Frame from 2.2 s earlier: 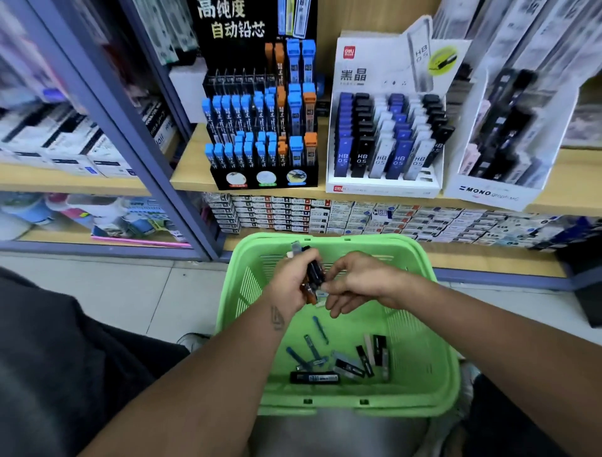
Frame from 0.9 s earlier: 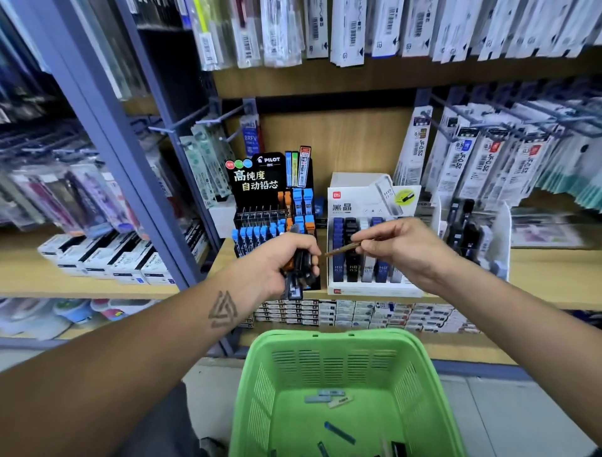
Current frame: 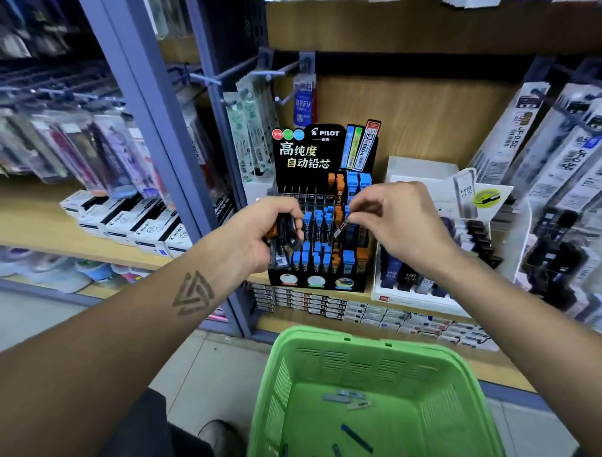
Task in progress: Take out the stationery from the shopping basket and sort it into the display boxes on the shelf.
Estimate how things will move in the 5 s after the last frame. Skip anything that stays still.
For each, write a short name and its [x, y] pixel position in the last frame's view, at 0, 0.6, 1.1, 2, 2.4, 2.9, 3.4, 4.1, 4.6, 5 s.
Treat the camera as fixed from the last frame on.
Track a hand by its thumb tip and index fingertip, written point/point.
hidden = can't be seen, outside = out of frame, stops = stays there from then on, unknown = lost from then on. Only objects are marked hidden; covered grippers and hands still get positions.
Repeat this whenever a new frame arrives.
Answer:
bunch of pencil lead cases: [283, 239] [286, 247] [296, 249] [403, 261] [407, 260] [454, 259] [490, 268] [504, 278] [502, 278] [495, 273]
slim orange-capped lead case: [342, 226] [335, 240] [336, 246] hidden hidden hidden hidden hidden hidden hidden
black MONO lead case: hidden hidden hidden [432, 229] [450, 229] [511, 234] [553, 234] [575, 227] [566, 229] hidden
left hand: [302, 222]/[297, 219] [306, 232]/[300, 229] [320, 230]/[316, 228] [437, 218]/[444, 229] [454, 236]/[450, 240] [503, 242]/[495, 242] [527, 250]/[525, 251] [533, 260]/[532, 256] [533, 257]/[529, 256] [512, 254]/[522, 250]
right hand: [351, 216]/[347, 210] [352, 244]/[338, 244] [353, 244]/[335, 241] [425, 250]/[435, 216] [463, 230]/[462, 209] [531, 248]/[526, 219] [587, 228]/[586, 203] [595, 214]/[590, 203] [584, 222]/[574, 215] [540, 228]/[536, 233]

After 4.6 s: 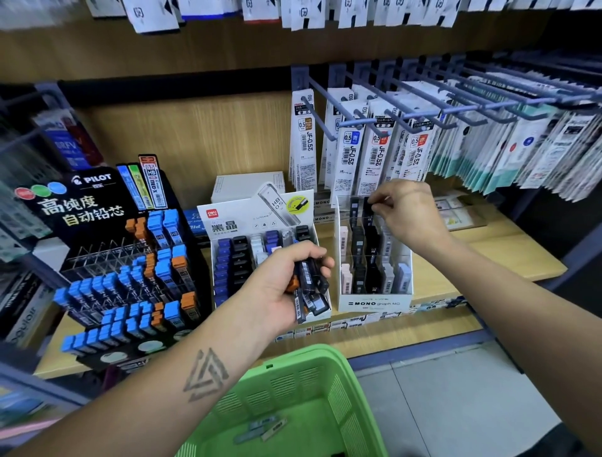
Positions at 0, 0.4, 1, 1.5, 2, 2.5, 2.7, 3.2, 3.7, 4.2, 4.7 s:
bunch of pencil lead cases: [309, 285] [301, 283] [274, 277] [283, 274] [283, 280] [291, 283] [291, 283] [289, 283] [295, 288] [292, 297] [281, 281]
black MONO lead case: hidden [317, 272] [313, 242] [311, 257] [348, 221] [362, 206] [359, 205] [354, 215] hidden hidden hidden
left hand: [328, 257]/[324, 258] [313, 259]/[316, 254] [291, 247]/[296, 242] [313, 251]/[304, 246] [308, 249]/[304, 250] [315, 255]/[310, 255] [316, 255]/[311, 257] [312, 257]/[308, 258] [316, 248]/[316, 253] [319, 242]/[316, 263] [312, 247]/[314, 245]
right hand: [378, 203]/[370, 198] [326, 229]/[331, 231] [321, 256]/[309, 241] [316, 255]/[304, 236] [359, 212]/[359, 197] [374, 189]/[370, 183] [371, 187]/[363, 182] [355, 203]/[355, 199] [307, 259]/[296, 236] [306, 283]/[292, 253] [328, 229]/[314, 204]

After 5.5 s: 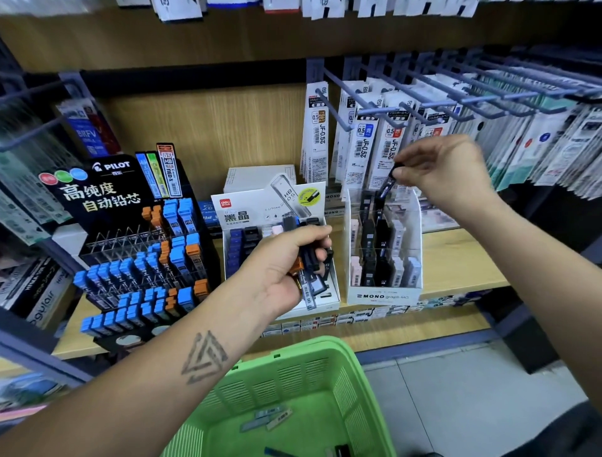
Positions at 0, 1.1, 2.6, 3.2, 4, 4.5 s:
bunch of pencil lead cases: [308, 269] [310, 272] [314, 285] [321, 288] [287, 264] [293, 269]
black MONO lead case: [386, 188] hidden [381, 202] stops
black lead case with blue label: hidden [319, 255] [416, 183] [410, 208] [405, 206] [405, 206]
left hand: [333, 235]/[327, 235] [336, 242]/[337, 242] [339, 252]/[332, 261] [348, 255]/[339, 264] [298, 224]/[297, 239] [317, 221]/[321, 236]
right hand: [396, 174]/[396, 161] [333, 241]/[319, 225] [419, 177]/[418, 168] [428, 195]/[421, 190] [300, 283]/[304, 262] [294, 246]/[301, 229]

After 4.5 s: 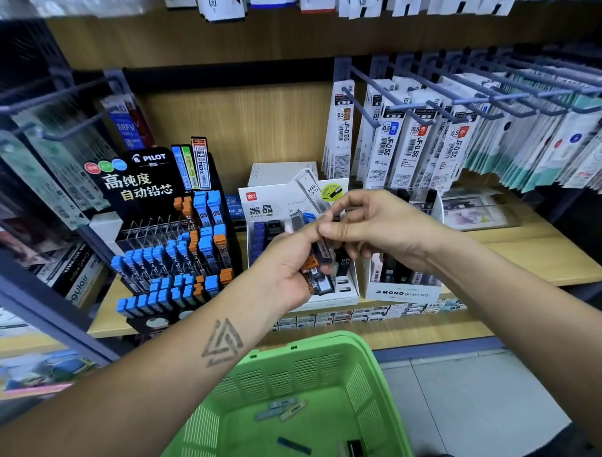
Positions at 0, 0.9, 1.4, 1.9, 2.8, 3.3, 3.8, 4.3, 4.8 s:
bunch of pencil lead cases: [315, 261] [300, 254] [301, 255] [310, 261] [295, 260] [303, 260] [312, 261] [311, 265] [313, 266]
wide black HB lead case: [320, 246] [327, 218] [327, 219] [339, 246] [367, 235] [346, 262] [345, 269] stops
left hand: [341, 214]/[343, 230] [314, 238]/[327, 223] [327, 222]/[324, 221] [347, 252]/[335, 232] [321, 224]/[313, 230] [321, 243]/[329, 234] [327, 243]/[336, 225] [320, 250]/[340, 241] [320, 240]/[340, 241]
right hand: [320, 236]/[324, 222] [344, 252]/[340, 224] [339, 246]/[335, 238] [331, 223]/[330, 212] [360, 224]/[363, 210] [349, 254]/[339, 246] [353, 239]/[349, 243] [314, 275]/[311, 249] [326, 276]/[311, 251]

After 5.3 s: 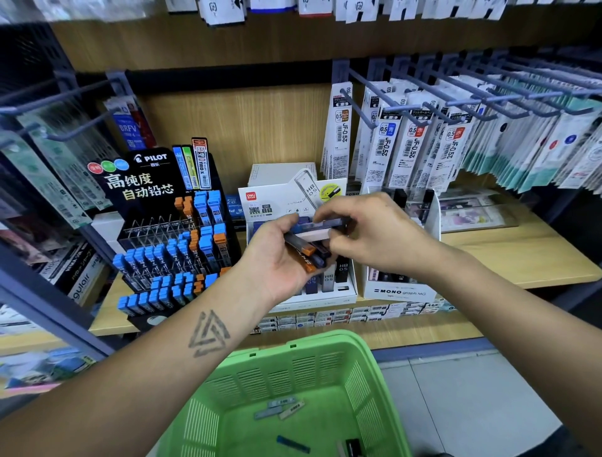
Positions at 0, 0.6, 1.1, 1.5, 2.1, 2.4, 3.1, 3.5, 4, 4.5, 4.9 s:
bunch of pencil lead cases: [306, 251] [284, 240] [306, 259] [322, 265] [328, 266] [321, 264] [310, 251] [290, 239] [307, 256] [318, 271] [330, 269]
pale pink lead case: [318, 232] [330, 219] [345, 215] [363, 223] [381, 223] [375, 238] hidden hidden hidden [378, 231] [378, 231]
dark gray lead case: hidden hidden hidden hidden hidden hidden [320, 249] [329, 232] [334, 229] [356, 236] [406, 191]
left hand: [303, 219]/[324, 219] [290, 216]/[290, 213] [331, 220]/[331, 226] [349, 233]/[349, 238] [355, 243]/[346, 246] [352, 246]/[339, 233] [318, 233]/[328, 224] [295, 221]/[295, 213] [338, 233]/[332, 229] [350, 244]/[358, 245] [360, 245]/[360, 247]
right hand: [334, 235]/[315, 222] [345, 210]/[335, 204] [355, 224]/[351, 203] [378, 219]/[374, 200] [384, 215]/[382, 207] [375, 225]/[373, 222] [332, 251]/[342, 241] [343, 249]/[342, 234] [346, 233]/[345, 227] [362, 219]/[359, 207] [416, 179]/[419, 169]

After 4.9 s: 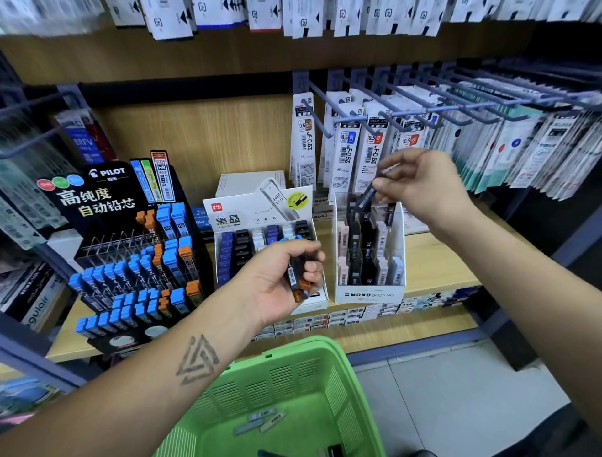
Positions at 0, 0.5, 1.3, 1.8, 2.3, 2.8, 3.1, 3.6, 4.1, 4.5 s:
bunch of pencil lead cases: [297, 276] [312, 272] [301, 273] [293, 269] [282, 267] [280, 274] [279, 270] [251, 267] [177, 254] [101, 282]
dark gray lead case: [369, 196] [357, 201] hidden hidden hidden hidden hidden hidden hidden hidden
blue-capped clear lead case: hidden [318, 254] [310, 253] [294, 239] [292, 223] [309, 212] [309, 234] [309, 245] [244, 257] [177, 299]
left hand: [325, 250]/[325, 252] [327, 256]/[334, 246] [314, 260]/[328, 239] [301, 242]/[307, 224] [291, 251]/[309, 235] [311, 241]/[311, 240] [314, 251]/[309, 250] [275, 250]/[275, 244] [188, 243]/[208, 228] [118, 266]/[136, 258]
right hand: [378, 184]/[380, 174] [361, 190]/[360, 183] [343, 195]/[339, 194] [301, 260]/[309, 249] [304, 249]/[296, 224] [324, 240]/[303, 180] [315, 256]/[294, 207] [307, 229]/[302, 222] [255, 240]/[253, 235] [178, 283]/[171, 276]

